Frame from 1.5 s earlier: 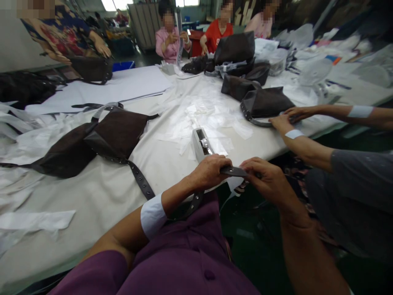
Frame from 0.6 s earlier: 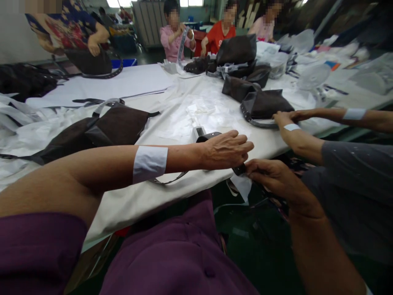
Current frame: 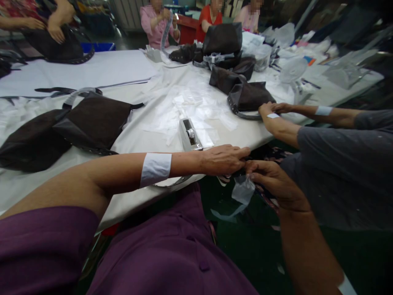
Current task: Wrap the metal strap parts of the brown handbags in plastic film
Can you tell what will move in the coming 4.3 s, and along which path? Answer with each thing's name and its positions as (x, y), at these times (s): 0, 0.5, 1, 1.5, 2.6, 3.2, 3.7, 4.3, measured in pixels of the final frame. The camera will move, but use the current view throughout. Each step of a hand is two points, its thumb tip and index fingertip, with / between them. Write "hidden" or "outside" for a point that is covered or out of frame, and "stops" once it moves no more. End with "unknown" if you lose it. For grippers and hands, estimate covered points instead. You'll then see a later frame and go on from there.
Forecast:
brown handbag with studded strap: (97, 123) (110, 121) (114, 122) (114, 122) (77, 120) (86, 117) (79, 123) (75, 130)
long clear plastic sleeve: (243, 192) (254, 194) (254, 195) (247, 209) (168, 184) (157, 169) (148, 171) (135, 183)
left hand: (239, 167)/(236, 167) (227, 176)/(233, 166) (234, 186)/(242, 178) (201, 179)/(203, 179) (166, 169)/(167, 170) (153, 157)/(159, 160) (125, 165)/(131, 163) (134, 159)/(129, 161)
right hand: (247, 176)/(250, 180) (261, 186)/(262, 188) (244, 184)/(245, 187) (239, 198)/(240, 201) (181, 179)/(182, 181) (151, 163)/(154, 164) (152, 166)/(153, 168) (146, 170)/(147, 171)

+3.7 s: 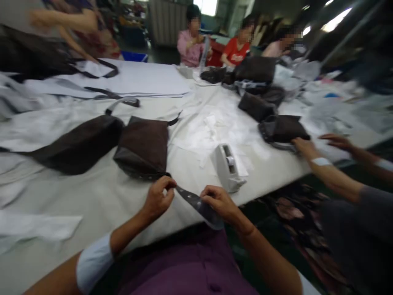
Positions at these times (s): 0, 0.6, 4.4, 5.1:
brown handbag with studded strap: (143, 147) (136, 152) (245, 143) (245, 143)
brown handbag with studded strap: (80, 146) (80, 146) (104, 157) (128, 188)
long clear plastic sleeve: (208, 212) (204, 210) (211, 107) (211, 107)
left hand: (170, 192)/(175, 189) (176, 184)/(171, 186) (163, 198)/(164, 198) (135, 216)/(133, 208)
right hand: (200, 199)/(200, 201) (189, 200)/(189, 201) (146, 175)/(150, 154) unknown

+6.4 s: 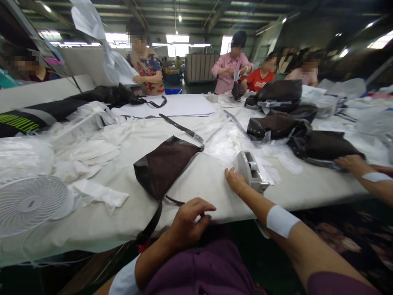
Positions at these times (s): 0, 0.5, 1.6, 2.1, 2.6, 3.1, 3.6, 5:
brown handbag with studded strap: (165, 166) (165, 166) (165, 166) (165, 166) (166, 166) (159, 165) (154, 165) (149, 167)
small clear plastic sleeve: hidden (224, 187) (204, 187) (204, 209) (214, 230) (195, 214) (187, 215) (177, 223)
left hand: (208, 217)/(218, 211) (205, 225)/(208, 224) (208, 190)/(201, 194) (198, 209)/(196, 204) (176, 194)/(174, 199) (177, 193)/(177, 193) (171, 195)/(172, 195) (164, 209)/(165, 207)
right hand: (232, 178)/(228, 171) (225, 175)/(221, 175) (214, 192)/(212, 184) (209, 202)/(209, 206) (207, 201)/(205, 203) (189, 200)/(188, 203) (182, 201)/(182, 204) (171, 211)/(171, 215)

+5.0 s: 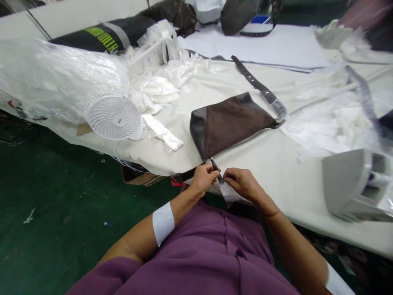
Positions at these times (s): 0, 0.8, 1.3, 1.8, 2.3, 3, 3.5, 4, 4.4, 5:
brown handbag with studded strap: (228, 124) (226, 128) (230, 126) (232, 124) (230, 121) (227, 120) (225, 119) (223, 118) (222, 116) (220, 116)
small clear plastic sleeve: (229, 193) (220, 194) (214, 185) (217, 165) (213, 165) (215, 161) (209, 165) (213, 180) (205, 172) (204, 179)
left hand: (219, 174)/(220, 173) (217, 177)/(210, 178) (217, 176)/(214, 174) (215, 159)/(215, 159) (210, 160)/(212, 161) (212, 163)/(208, 165) (211, 164)/(208, 163) (207, 162)/(203, 165) (200, 156)/(197, 161) (194, 163)/(196, 163)
right hand: (226, 179)/(224, 182) (219, 177)/(219, 179) (215, 165)/(213, 166) (220, 154)/(220, 152) (213, 157)/(214, 162) (218, 153)/(215, 156) (211, 162)/(208, 162) (204, 165)/(203, 164) (197, 160)/(197, 158) (196, 161)/(199, 159)

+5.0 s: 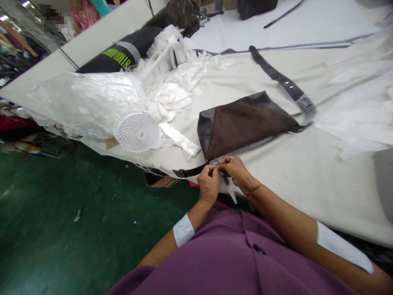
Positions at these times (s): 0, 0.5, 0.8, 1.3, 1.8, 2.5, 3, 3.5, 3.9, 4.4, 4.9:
brown handbag with studded strap: (243, 124) (243, 125) (246, 124) (254, 125) (234, 132) (234, 133) (232, 133) (232, 132) (232, 132) (232, 133) (247, 128)
small clear plastic sleeve: (228, 185) (220, 193) (220, 190) (235, 191) (227, 193) (231, 195) (228, 195) (227, 195) (228, 196) (227, 196) (232, 193)
piece of clear tape: hidden hidden hidden hidden hidden hidden hidden outside outside outside (392, 219)
left hand: (216, 169)/(217, 170) (217, 174)/(222, 177) (221, 183)/(216, 179) (221, 169)/(222, 173) (226, 172)/(222, 173) (231, 171)/(226, 175) (229, 174)/(223, 174) (229, 174)/(223, 174) (231, 174)/(223, 174) (230, 175)/(223, 174) (227, 169)/(221, 174)
right hand: (218, 168)/(220, 165) (216, 166)/(220, 167) (215, 166)/(220, 166) (220, 168)/(225, 167) (231, 167)/(232, 168) outside outside outside outside outside (374, 221)/(377, 226)

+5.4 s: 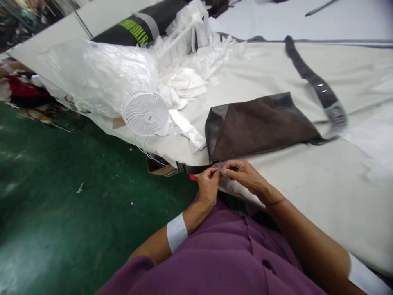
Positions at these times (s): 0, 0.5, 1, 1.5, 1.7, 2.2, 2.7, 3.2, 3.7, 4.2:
small clear plastic sleeve: (220, 170) (217, 172) (217, 193) (220, 198) (220, 200) (217, 202) (216, 203) (214, 201) (227, 200) (251, 201)
piece of clear tape: (222, 168) (220, 168) (218, 171) (219, 172) (220, 173) (223, 174) (222, 174) (219, 172) (220, 174) (229, 175)
left hand: (221, 170)/(222, 171) (219, 171)/(220, 171) (217, 167)/(217, 174) (218, 170)/(218, 174) (219, 172)/(218, 175) (222, 174)/(222, 177) (220, 177)/(220, 178) (220, 173)/(218, 177) (226, 184)/(223, 177) (219, 188)/(222, 185)
right hand: (223, 171)/(225, 175) (219, 169)/(224, 175) (220, 170)/(225, 177) (223, 174)/(225, 177) (222, 174)/(225, 178) (220, 177)/(222, 178) (222, 175)/(223, 176) (235, 170)/(234, 174) (222, 174)/(227, 178) (227, 175)/(230, 180)

